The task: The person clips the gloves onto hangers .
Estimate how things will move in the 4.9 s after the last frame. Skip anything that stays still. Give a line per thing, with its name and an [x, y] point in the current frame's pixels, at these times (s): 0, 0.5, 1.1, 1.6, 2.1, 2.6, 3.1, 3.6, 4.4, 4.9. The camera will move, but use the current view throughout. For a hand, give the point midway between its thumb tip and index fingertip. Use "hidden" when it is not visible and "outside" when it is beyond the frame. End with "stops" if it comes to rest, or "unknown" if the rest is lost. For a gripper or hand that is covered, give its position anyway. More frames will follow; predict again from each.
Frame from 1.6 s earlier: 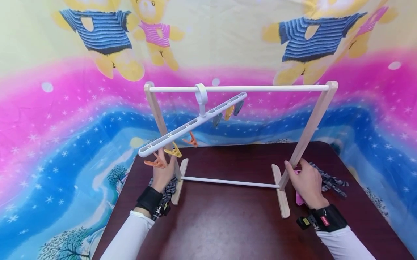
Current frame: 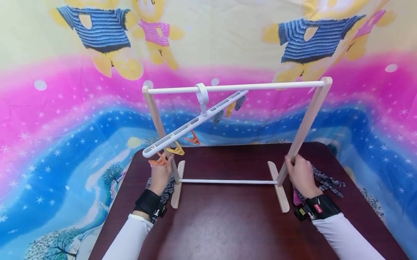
left hand: [174, 159] [174, 160] [174, 161] [174, 159] [174, 162] [174, 159] [175, 164] [172, 170] [171, 177] [172, 182]
right hand: [290, 160] [290, 157] [290, 156] [289, 157] [290, 157] [289, 158] [289, 159] [289, 161] [287, 170] [281, 176]

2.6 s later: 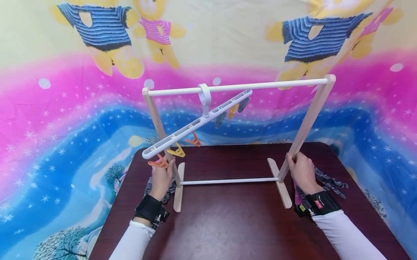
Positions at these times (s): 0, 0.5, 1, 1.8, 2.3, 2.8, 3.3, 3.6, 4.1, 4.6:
left hand: [176, 158] [176, 164] [174, 170] [172, 176] [173, 181] [173, 185] [173, 190] [170, 192] [162, 194] [157, 195]
right hand: [292, 158] [291, 159] [291, 161] [289, 170] [282, 176] [270, 178] [256, 184] [249, 187] [240, 193] [231, 199]

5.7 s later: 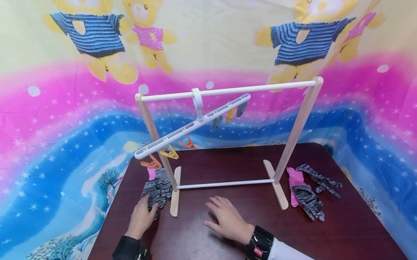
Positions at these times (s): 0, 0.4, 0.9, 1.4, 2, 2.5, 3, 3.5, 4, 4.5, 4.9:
left hand: [152, 200] [151, 201] [152, 202] [149, 203] [144, 203] [143, 201] [147, 199] [152, 198] stops
right hand: [207, 214] [206, 213] [206, 212] [206, 213] [207, 212] [207, 210] [207, 205] [206, 201] [202, 196] [194, 193] [189, 190]

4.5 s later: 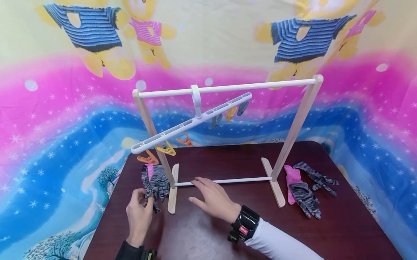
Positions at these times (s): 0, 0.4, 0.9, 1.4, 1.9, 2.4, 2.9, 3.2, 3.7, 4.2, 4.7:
left hand: [149, 195] [149, 193] [149, 192] [147, 190] [148, 187] [147, 187] [146, 187] [144, 188] [146, 188] [151, 189] [152, 190]
right hand: [192, 190] [187, 188] [179, 184] [168, 180] [162, 172] [154, 167] [150, 159] [146, 158] [144, 159] [143, 164] [143, 160]

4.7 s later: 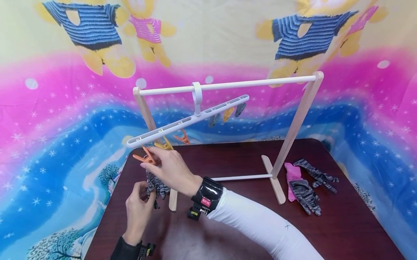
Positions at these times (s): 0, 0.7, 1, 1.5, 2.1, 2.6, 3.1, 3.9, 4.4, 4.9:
white hanger with colored clips: [197, 116] [204, 114] [207, 114] [208, 113] [211, 113] [211, 113] [210, 113] [209, 114] [212, 114] [213, 113]
gray and black striped glove: [152, 184] [158, 185] [160, 184] [162, 182] [164, 181] stops
left hand: [153, 189] [158, 190] [160, 189] [162, 188] [163, 188] [164, 185] [164, 181] [165, 179] stops
right hand: [145, 158] [153, 160] [156, 160] [159, 158] [158, 154] [158, 154] [157, 154] [157, 155] stops

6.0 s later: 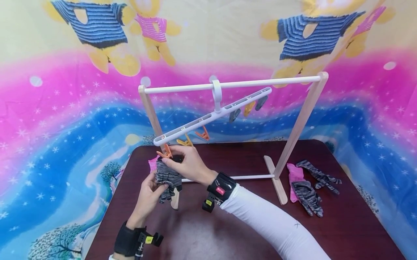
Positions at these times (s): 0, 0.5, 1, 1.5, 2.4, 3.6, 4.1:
left hand: [169, 177] [168, 176] [168, 176] [168, 175] [166, 176] [165, 182] [165, 185]
right hand: [163, 156] [166, 159] [171, 158] [178, 156] [189, 157] [206, 169] [210, 176]

